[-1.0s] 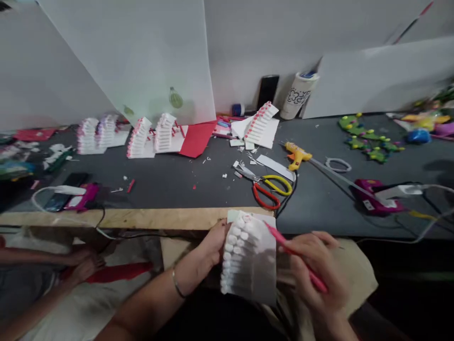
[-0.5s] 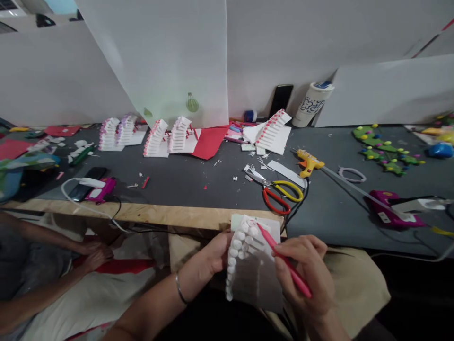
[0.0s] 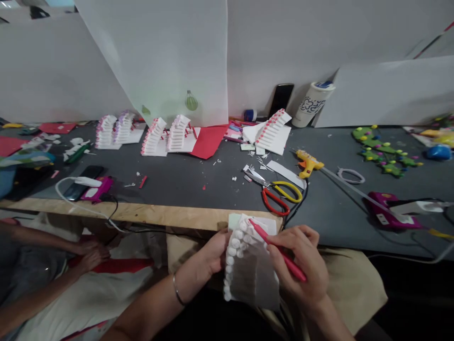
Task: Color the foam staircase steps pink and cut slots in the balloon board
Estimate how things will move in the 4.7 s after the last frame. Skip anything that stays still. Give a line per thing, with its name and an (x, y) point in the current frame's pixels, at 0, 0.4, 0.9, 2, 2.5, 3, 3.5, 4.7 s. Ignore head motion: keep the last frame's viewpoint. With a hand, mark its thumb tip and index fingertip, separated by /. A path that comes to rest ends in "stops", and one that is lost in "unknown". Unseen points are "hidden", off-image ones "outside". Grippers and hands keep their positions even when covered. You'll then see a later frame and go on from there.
white foam staircase model: (252, 261) (251, 259) (251, 260) (234, 235) (217, 201) (217, 192) (217, 192) (219, 198)
pink-red marker: (277, 250) (278, 246) (284, 248) (277, 224) (256, 182) (255, 164) (253, 163) (248, 164)
right hand: (274, 250)/(271, 249) (274, 244)/(270, 245) (278, 243)/(274, 243) (271, 225)/(268, 220) (250, 182)/(250, 178) (251, 160)/(250, 163) (248, 158)/(249, 164) (244, 158)/(246, 165)

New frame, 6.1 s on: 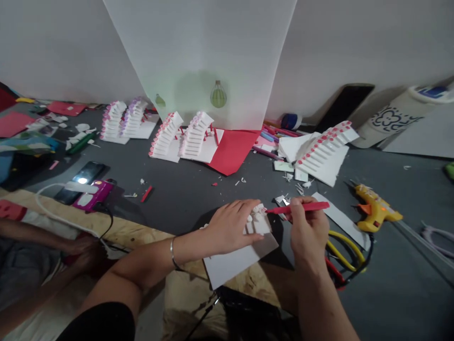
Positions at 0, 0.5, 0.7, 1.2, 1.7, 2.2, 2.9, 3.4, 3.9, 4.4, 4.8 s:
pink-red marker: (298, 208) (294, 208) (299, 208) (302, 205) (292, 204) (289, 204) (301, 203) (295, 206) (294, 212) (288, 208) (289, 205)
right hand: (293, 197)/(293, 205) (291, 198)/(292, 204) (292, 198)/(293, 205) (294, 195)/(293, 202) (290, 195)/(290, 202) (287, 195)/(287, 201) (295, 193)/(294, 200) (288, 197)/(287, 204) (283, 204)/(283, 211) (281, 200)/(280, 207) (283, 198)/(283, 204)

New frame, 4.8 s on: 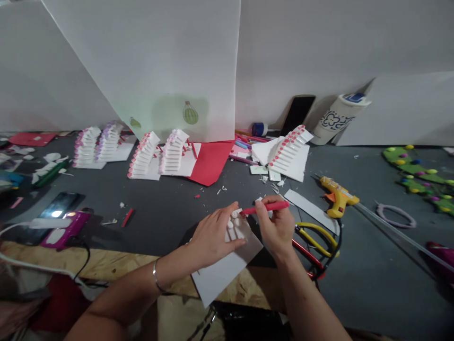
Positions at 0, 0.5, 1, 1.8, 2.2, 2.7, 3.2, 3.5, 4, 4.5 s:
white foam staircase model: (228, 256) (229, 256) (230, 255) (229, 255) (229, 255) (229, 255) (220, 238) (218, 244) stops
pink-red marker: (264, 208) (268, 212) (260, 214) (267, 212) (259, 214) (264, 214) (255, 209) (247, 222) (240, 223) (252, 221)
left hand: (244, 244)/(238, 206) (246, 245)/(238, 209) (246, 245)/(238, 210) (246, 244)/(239, 209) (245, 244)/(239, 210) (247, 244)/(239, 209) (235, 221)/(221, 192) (232, 224)/(222, 192) (231, 223)/(220, 191) (235, 224)/(220, 191)
right hand: (257, 202)/(260, 208) (259, 206)/(260, 212) (256, 208)/(258, 213) (259, 205)/(261, 211) (255, 209)/(257, 213) (256, 207)/(258, 212) (249, 210)/(249, 205) (240, 223)/(238, 217) (237, 225)/(235, 223) (246, 220)/(244, 218)

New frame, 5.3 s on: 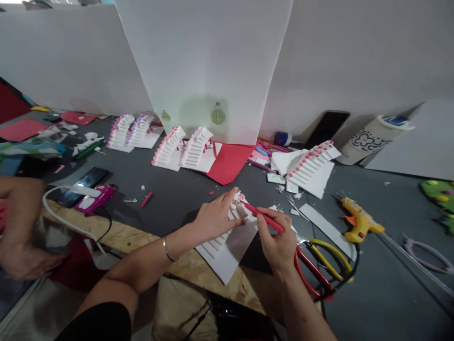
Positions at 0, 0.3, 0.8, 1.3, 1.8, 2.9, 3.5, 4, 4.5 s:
white foam staircase model: (228, 239) (227, 239) (229, 238) (227, 241) (226, 235) (225, 228) stops
pink-red marker: (262, 217) (262, 217) (265, 222) (266, 229) (306, 212) (412, 225) (358, 230) (358, 229) (356, 252)
left hand: (248, 223)/(236, 188) (248, 223)/(235, 188) (247, 223)/(235, 188) (247, 225)/(236, 188) (240, 211)/(230, 180) (237, 168)/(231, 172) (278, 227)/(275, 228) (271, 223)/(270, 226) (327, 242)/(302, 234)
right hand: (262, 217)/(258, 214) (260, 218)/(257, 216) (259, 221)/(257, 219) (259, 224)/(257, 222) (310, 214)/(307, 210) (453, 234)/(420, 220) (390, 234)/(379, 236) (403, 242)/(377, 235) (407, 266)/(384, 262)

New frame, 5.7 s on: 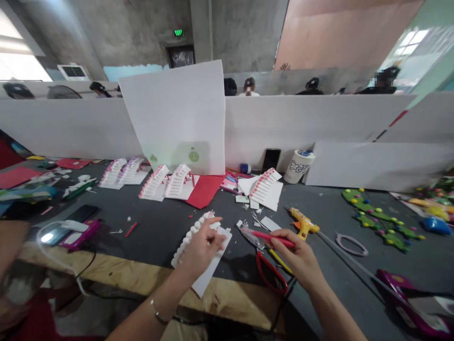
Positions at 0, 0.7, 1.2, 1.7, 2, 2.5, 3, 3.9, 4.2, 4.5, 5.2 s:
pink-red marker: (272, 240) (243, 188) stops
pink-red marker: hidden hidden (238, 175) (239, 261) (276, 239) (234, 218) (226, 225) stops
left hand: (225, 235)/(221, 224) (190, 218)/(192, 225) (177, 211)/(180, 208) (217, 265)/(213, 262) (183, 233)/(183, 247) (197, 208)/(204, 211) (209, 232)/(203, 222) (209, 233)/(203, 224) (209, 233)/(204, 223) (209, 233)/(203, 224) (208, 227)/(202, 224)
right hand: (270, 239)/(270, 238) (231, 176)/(235, 174) (242, 174)/(245, 176) (228, 261)/(230, 253) (271, 230)/(268, 235) (226, 215)/(228, 216) (221, 223)/(219, 221) stops

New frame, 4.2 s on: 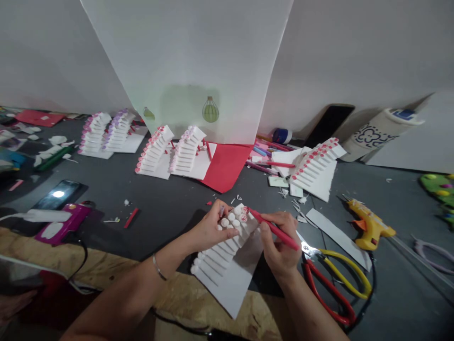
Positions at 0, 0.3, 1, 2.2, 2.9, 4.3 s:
white foam staircase model: (227, 260) (227, 259) (227, 260) (256, 235) (259, 239) (263, 237)
pink-red marker: (273, 228) (274, 228) (273, 230) (281, 203) (288, 213) (298, 211)
left hand: (239, 234)/(228, 216) (239, 233)/(227, 217) (241, 229)/(227, 218) (262, 198)/(244, 197) (258, 203)/(243, 202) (259, 202)/(245, 202)
right hand: (263, 224)/(260, 221) (264, 224)/(261, 221) (262, 225)/(259, 222) (277, 204)/(275, 199) (283, 211)/(282, 209) (292, 208)/(286, 208)

